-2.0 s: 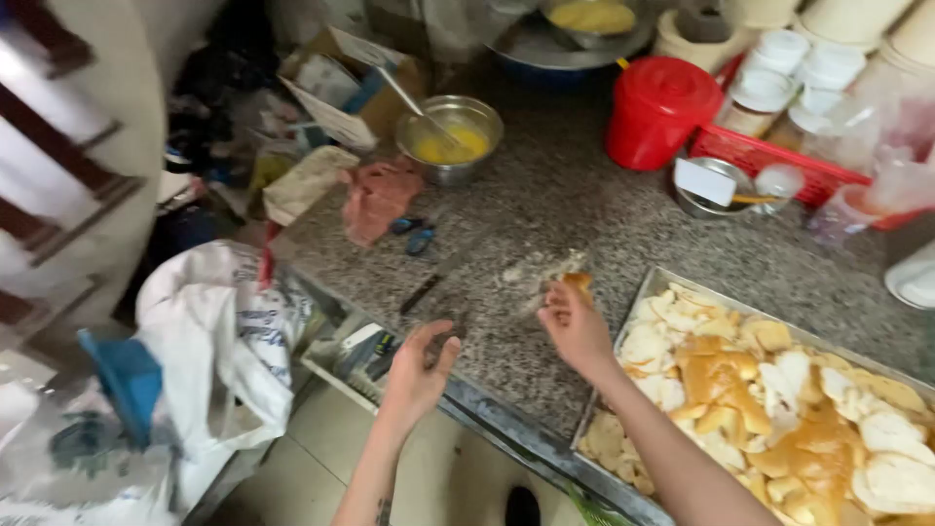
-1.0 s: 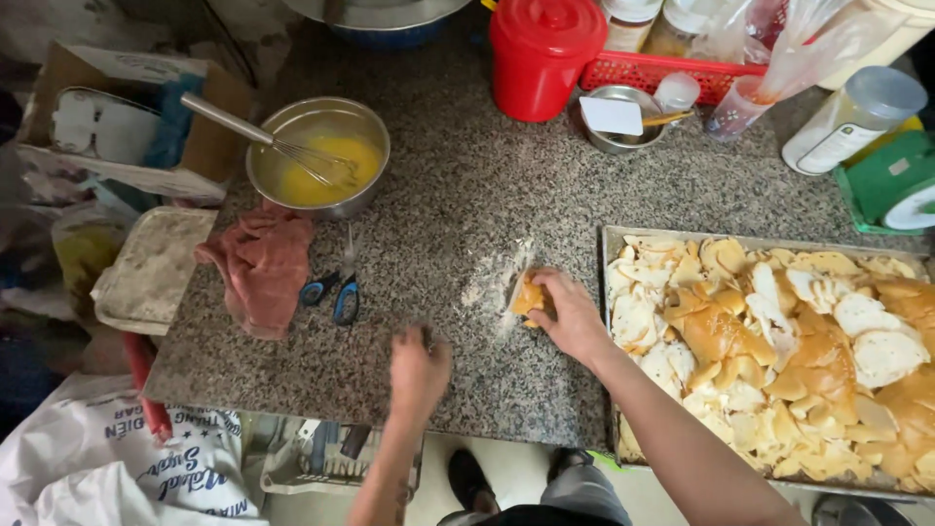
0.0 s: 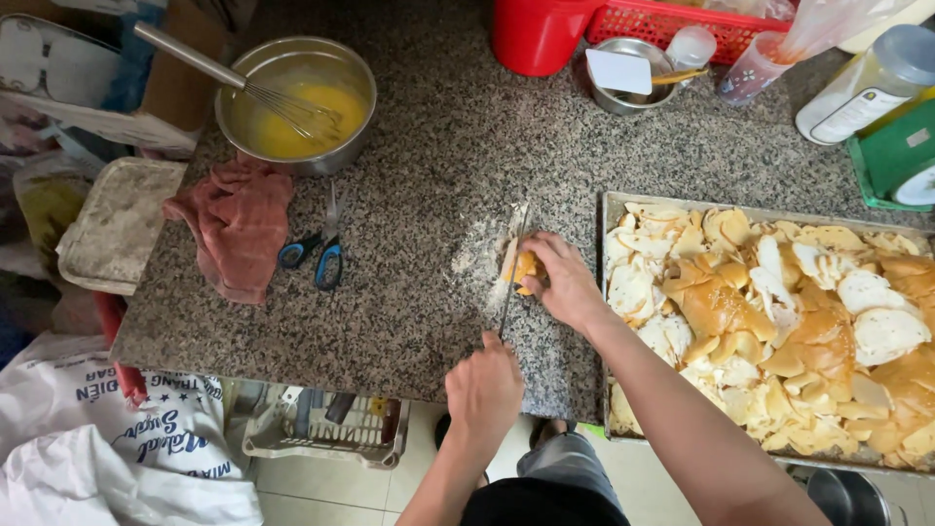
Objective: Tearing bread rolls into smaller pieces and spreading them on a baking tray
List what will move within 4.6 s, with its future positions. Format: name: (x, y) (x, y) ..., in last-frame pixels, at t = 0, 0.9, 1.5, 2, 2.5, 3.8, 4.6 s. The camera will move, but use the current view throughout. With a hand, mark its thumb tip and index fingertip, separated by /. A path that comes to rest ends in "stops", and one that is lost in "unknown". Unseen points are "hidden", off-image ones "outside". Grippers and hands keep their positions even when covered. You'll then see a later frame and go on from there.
long serrated bread knife: (508, 292) (508, 295) (509, 290) (506, 304) (502, 309) (497, 311) (492, 327)
left hand: (508, 347)/(497, 351) (503, 357)/(492, 355) (506, 359)/(487, 339) (501, 368)/(491, 374) (506, 387)/(484, 380) (497, 385)/(483, 386) (485, 410)/(472, 404)

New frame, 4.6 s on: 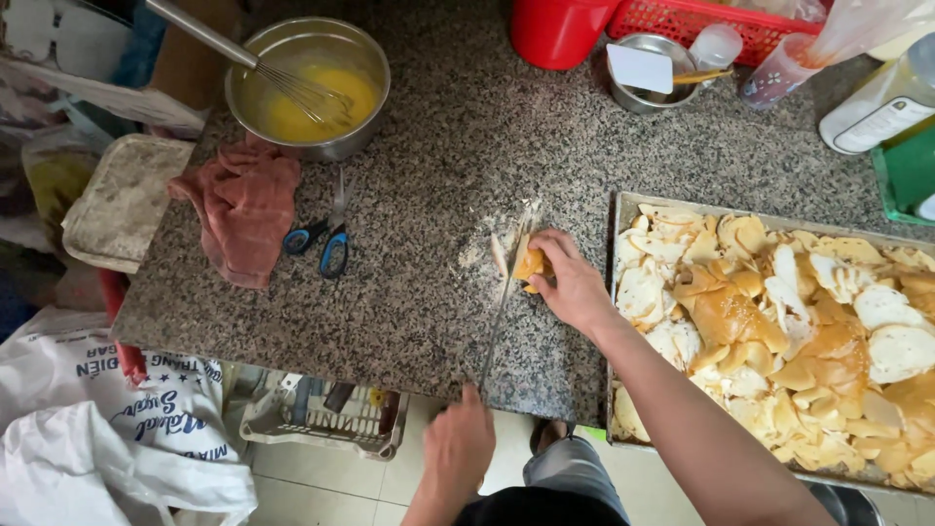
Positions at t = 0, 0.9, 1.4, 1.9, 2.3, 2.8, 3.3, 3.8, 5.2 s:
long serrated bread knife: (497, 324) (517, 292) (517, 292) (517, 292) (512, 302) (516, 280) (513, 288) (503, 314) (505, 302)
left hand: (485, 408)/(472, 400) (512, 352)/(501, 355) (510, 355)/(499, 357) (504, 364)/(498, 361) (512, 369)/(492, 363) (511, 352)/(496, 331) (508, 348)/(493, 338) (498, 389)/(490, 394) (498, 374)/(486, 372)

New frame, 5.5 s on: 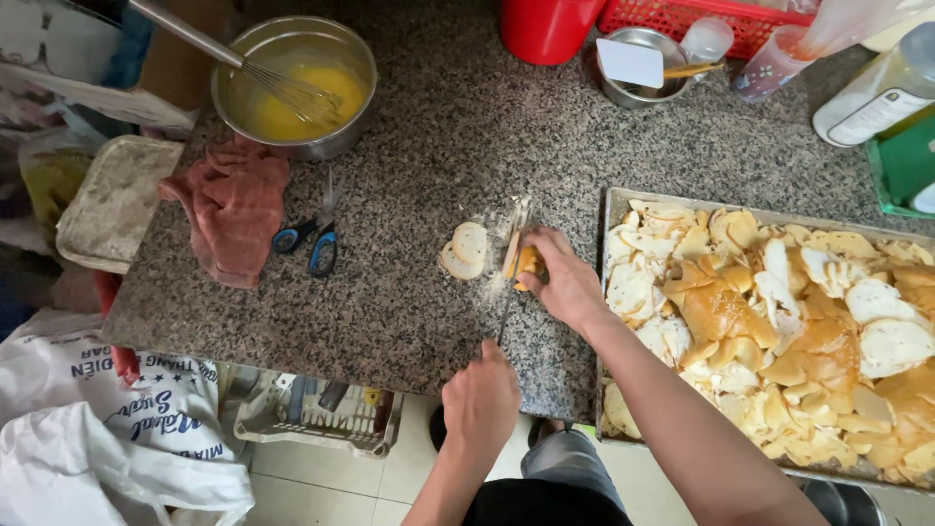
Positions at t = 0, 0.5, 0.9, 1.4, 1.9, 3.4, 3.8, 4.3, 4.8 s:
long serrated bread knife: (508, 295) (508, 295) (511, 288) (506, 299) (504, 306) (501, 297) (499, 301) (491, 324) (489, 323)
left hand: (502, 366)/(494, 367) (505, 357)/(496, 367) (512, 360)/(496, 357) (501, 382)/(479, 351) (500, 386)/(487, 387) (497, 369)/(487, 370) (492, 377)/(480, 363) (487, 413)/(476, 416) (483, 408)/(473, 408)

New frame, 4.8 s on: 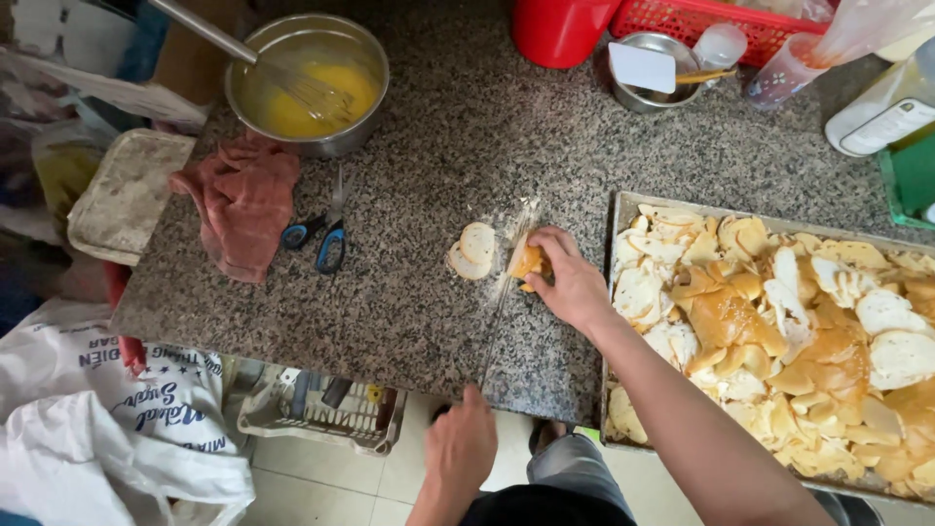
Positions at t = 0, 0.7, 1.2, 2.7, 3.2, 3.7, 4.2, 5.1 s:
long serrated bread knife: (495, 324) (486, 306) (516, 292) (516, 292) (518, 285) (508, 304) (502, 319) (503, 313)
left hand: (487, 409)/(477, 409) (489, 368)/(484, 385) (512, 359)/(502, 367) (509, 359)/(500, 363) (512, 349)/(502, 348) (503, 380)/(487, 358) (496, 398)/(480, 392) (497, 394)/(488, 397)

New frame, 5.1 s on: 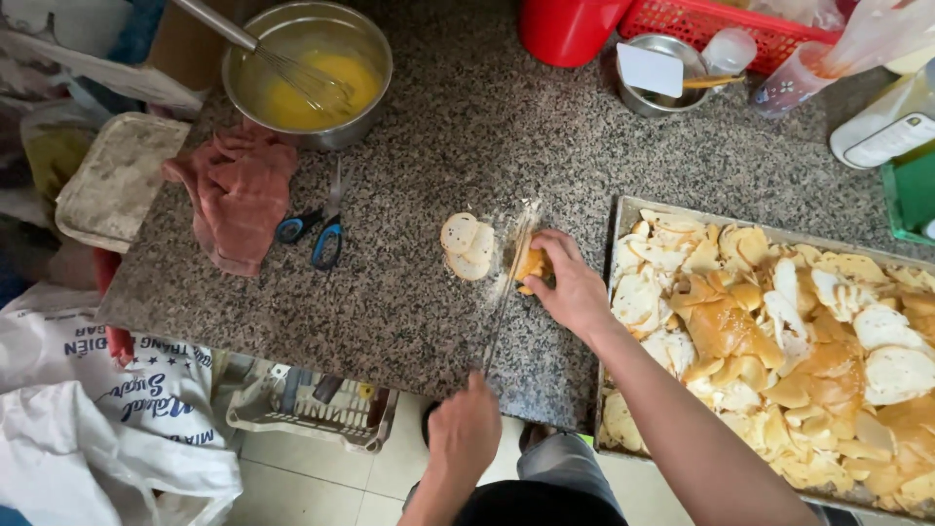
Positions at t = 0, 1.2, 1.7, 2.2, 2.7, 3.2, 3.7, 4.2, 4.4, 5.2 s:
long serrated bread knife: (500, 314) (515, 300) (515, 299) (510, 306) (512, 300) (515, 288) (514, 287) (501, 314) (502, 312) (496, 326)
left hand: (491, 396)/(482, 398) (509, 366)/(496, 361) (507, 369)/(494, 364) (505, 383)/(493, 387) (503, 375)/(488, 362) (506, 357)/(493, 343) (506, 359)/(491, 341) (490, 393)/(482, 392) (493, 387)/(477, 369) (485, 410)/(474, 411)

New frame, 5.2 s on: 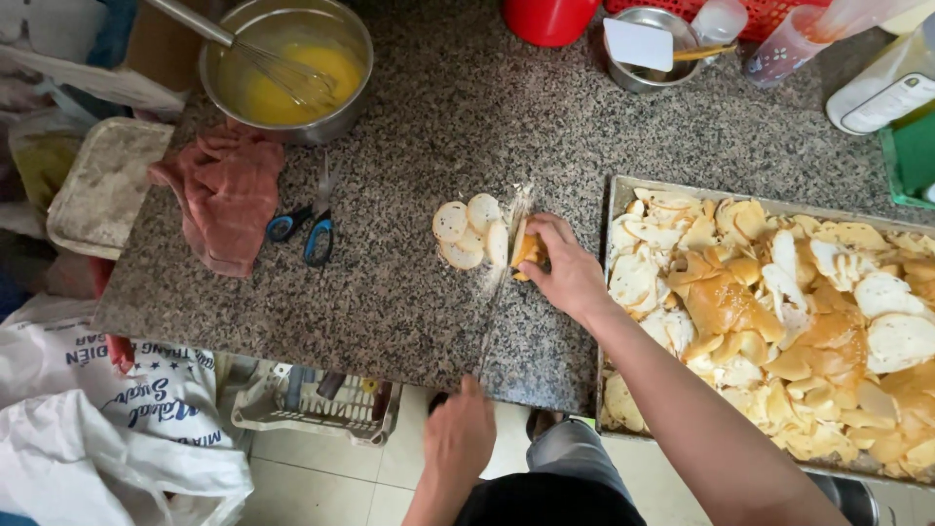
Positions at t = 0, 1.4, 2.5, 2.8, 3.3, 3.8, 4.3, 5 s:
long serrated bread knife: (494, 314) (510, 293) (510, 281) (510, 277) (507, 284) (494, 319) (509, 286) (514, 287)
left hand: (487, 398)/(475, 400) (509, 373)/(486, 353) (504, 350)/(493, 345) (507, 348)/(494, 338) (501, 357)/(488, 345) (483, 404)/(476, 409) (504, 355)/(491, 360) (514, 359)/(499, 362)

